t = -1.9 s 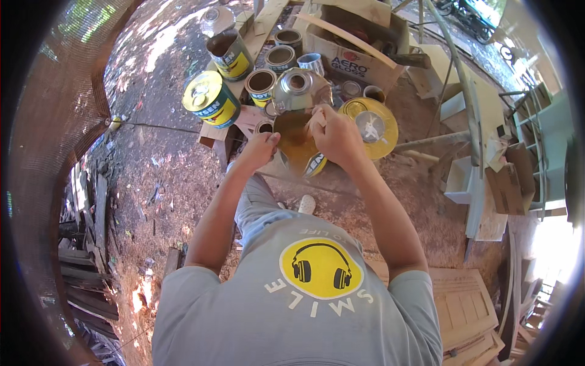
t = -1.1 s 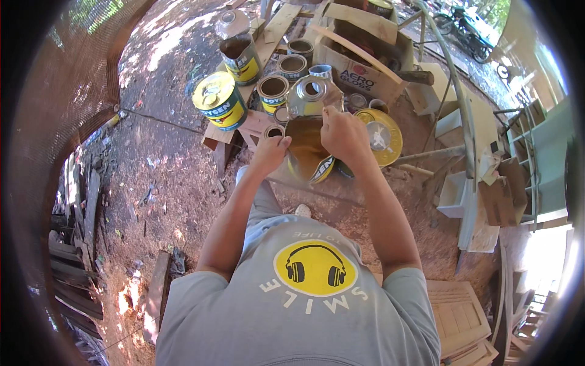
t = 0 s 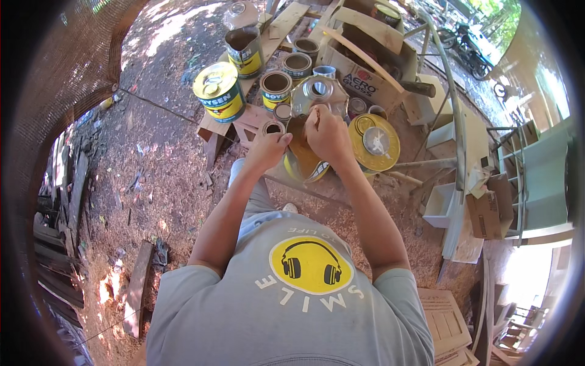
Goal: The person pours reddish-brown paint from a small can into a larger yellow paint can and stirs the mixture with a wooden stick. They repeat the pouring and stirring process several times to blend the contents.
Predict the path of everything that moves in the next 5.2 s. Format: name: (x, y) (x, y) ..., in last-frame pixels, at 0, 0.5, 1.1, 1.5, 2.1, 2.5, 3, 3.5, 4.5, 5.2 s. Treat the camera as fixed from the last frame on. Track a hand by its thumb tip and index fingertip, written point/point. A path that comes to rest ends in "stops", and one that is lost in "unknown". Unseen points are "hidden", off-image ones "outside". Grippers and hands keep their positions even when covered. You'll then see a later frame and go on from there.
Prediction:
wooden stirring stick: (316, 119) (320, 126) (325, 134) (316, 127) (321, 132) (316, 139) (325, 137) (320, 128) (326, 133) (327, 130)
right hand: (313, 117)/(314, 113) (325, 121)/(327, 118) (334, 115)/(336, 116) (314, 126)/(316, 129) (329, 117)/(329, 118) (318, 130)/(321, 134) (332, 117)/(336, 120) (329, 114)/(329, 115) (331, 118)/(334, 119) (330, 113)/(332, 114)

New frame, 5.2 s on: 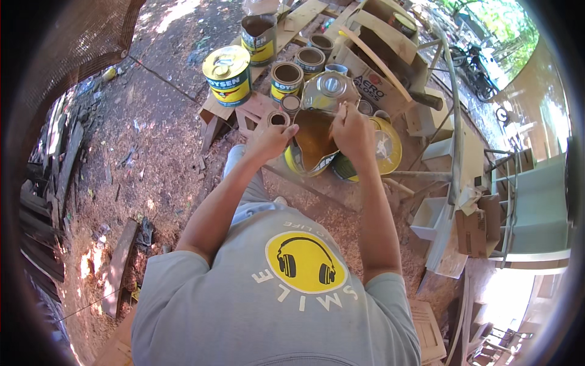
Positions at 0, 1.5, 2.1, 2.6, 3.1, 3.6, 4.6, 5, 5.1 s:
wooden stirring stick: (335, 128) (332, 127) (394, 146) (402, 145) (406, 146) (410, 145) (336, 137) (340, 131) (341, 133)
left hand: (295, 126)/(287, 142) (292, 125)/(285, 142) (296, 126)/(287, 146) (296, 126)/(287, 145) (296, 126)/(286, 146) (295, 126)/(286, 146) (285, 160)/(284, 123) (281, 162)/(284, 123) (280, 163)/(284, 124)
right hand: (341, 112)/(343, 113) (345, 121)/(340, 119) (451, 166)/(448, 152) (459, 170)/(455, 157) (460, 173)/(456, 158) (464, 172)/(461, 157) (349, 136)/(352, 132) (344, 132)/(356, 124) (343, 136)/(359, 125)

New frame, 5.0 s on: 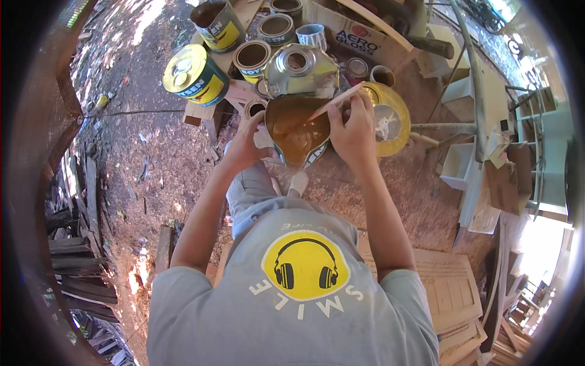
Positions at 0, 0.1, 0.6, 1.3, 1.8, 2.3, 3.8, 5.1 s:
cut-open yellow and green paint can with spout: (299, 124) (298, 123) (293, 124) (294, 121) (295, 120) (275, 123) (302, 125) (292, 123)
wooden stirring stick: (335, 102) (336, 103) (342, 106) (338, 116) (339, 102) (291, 103) (324, 103) (324, 103)
left hand: (274, 155)/(265, 111) (274, 156)/(266, 112) (268, 155)/(266, 111) (274, 159)/(276, 119) (274, 156)/(269, 112) (270, 156)/(261, 102) (272, 91)/(276, 94) (271, 93)/(274, 95)
right hand: (332, 111)/(347, 96) (333, 116)/(351, 96) (317, 112)/(356, 83) (309, 124)/(352, 95) (323, 108)/(346, 85) (312, 111)/(321, 108) (316, 154)/(319, 161) (318, 159)/(310, 141)

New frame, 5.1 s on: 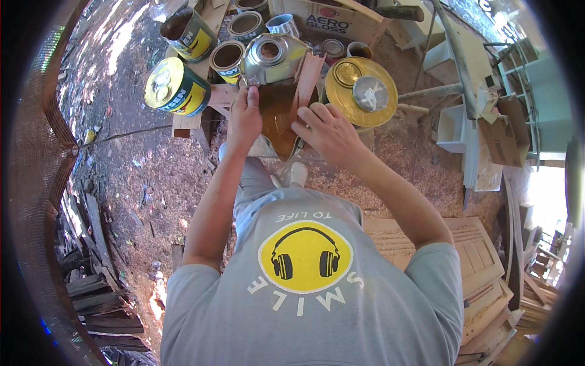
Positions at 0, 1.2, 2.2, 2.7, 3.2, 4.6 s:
cut-open yellow and green paint can with spout: (277, 112) (278, 108) (286, 109) (289, 112) (307, 150) (308, 153)
wooden stirring stick: (306, 86) (306, 86) (306, 86) (314, 86) (329, 115) (384, 107)
left hand: (251, 88)/(255, 90) (246, 86)/(252, 82) (251, 86)/(253, 84) (259, 67)/(264, 74) (301, 99)/(287, 89) (309, 104)/(289, 110)
right hand: (309, 142)/(298, 125) (306, 137)/(302, 128) (388, 133)/(391, 129) (318, 76)/(330, 76) (326, 111)/(332, 108) (406, 70)/(405, 73)

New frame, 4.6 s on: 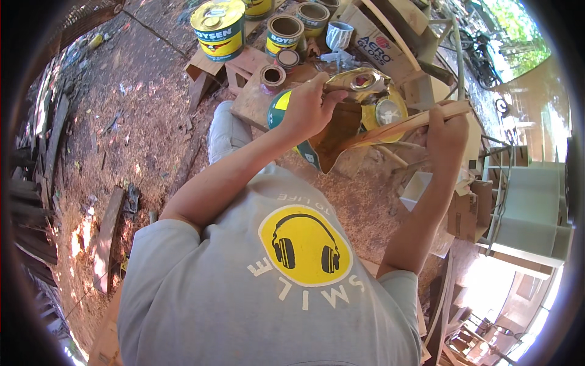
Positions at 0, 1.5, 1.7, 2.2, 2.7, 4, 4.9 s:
wooden stirring stick: (405, 124) (356, 113) (361, 121) (401, 121) (402, 119) (363, 110) (396, 117)
right hand: (433, 105)/(429, 108) (354, 112)/(358, 119) (374, 111)/(375, 114) (428, 105)/(431, 104) (423, 103)/(426, 103) (360, 106)/(366, 101) (423, 94)/(420, 96)

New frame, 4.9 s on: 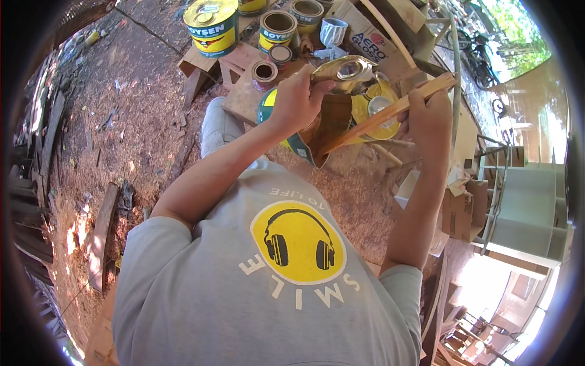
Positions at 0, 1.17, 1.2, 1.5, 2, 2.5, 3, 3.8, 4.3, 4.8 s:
wooden stirring stick: (388, 113) (385, 105) (383, 105) (383, 108) (384, 104) (349, 100) (372, 119) (377, 115) (388, 111) (388, 107)
right hand: (416, 90)/(414, 92) (408, 81)/(406, 84) (405, 81)/(403, 85) (408, 83)/(408, 86) (406, 82)/(407, 87) (352, 101)/(352, 93) (390, 110)/(386, 107) (406, 94)/(402, 105) (414, 90)/(410, 98) (416, 80)/(416, 96)

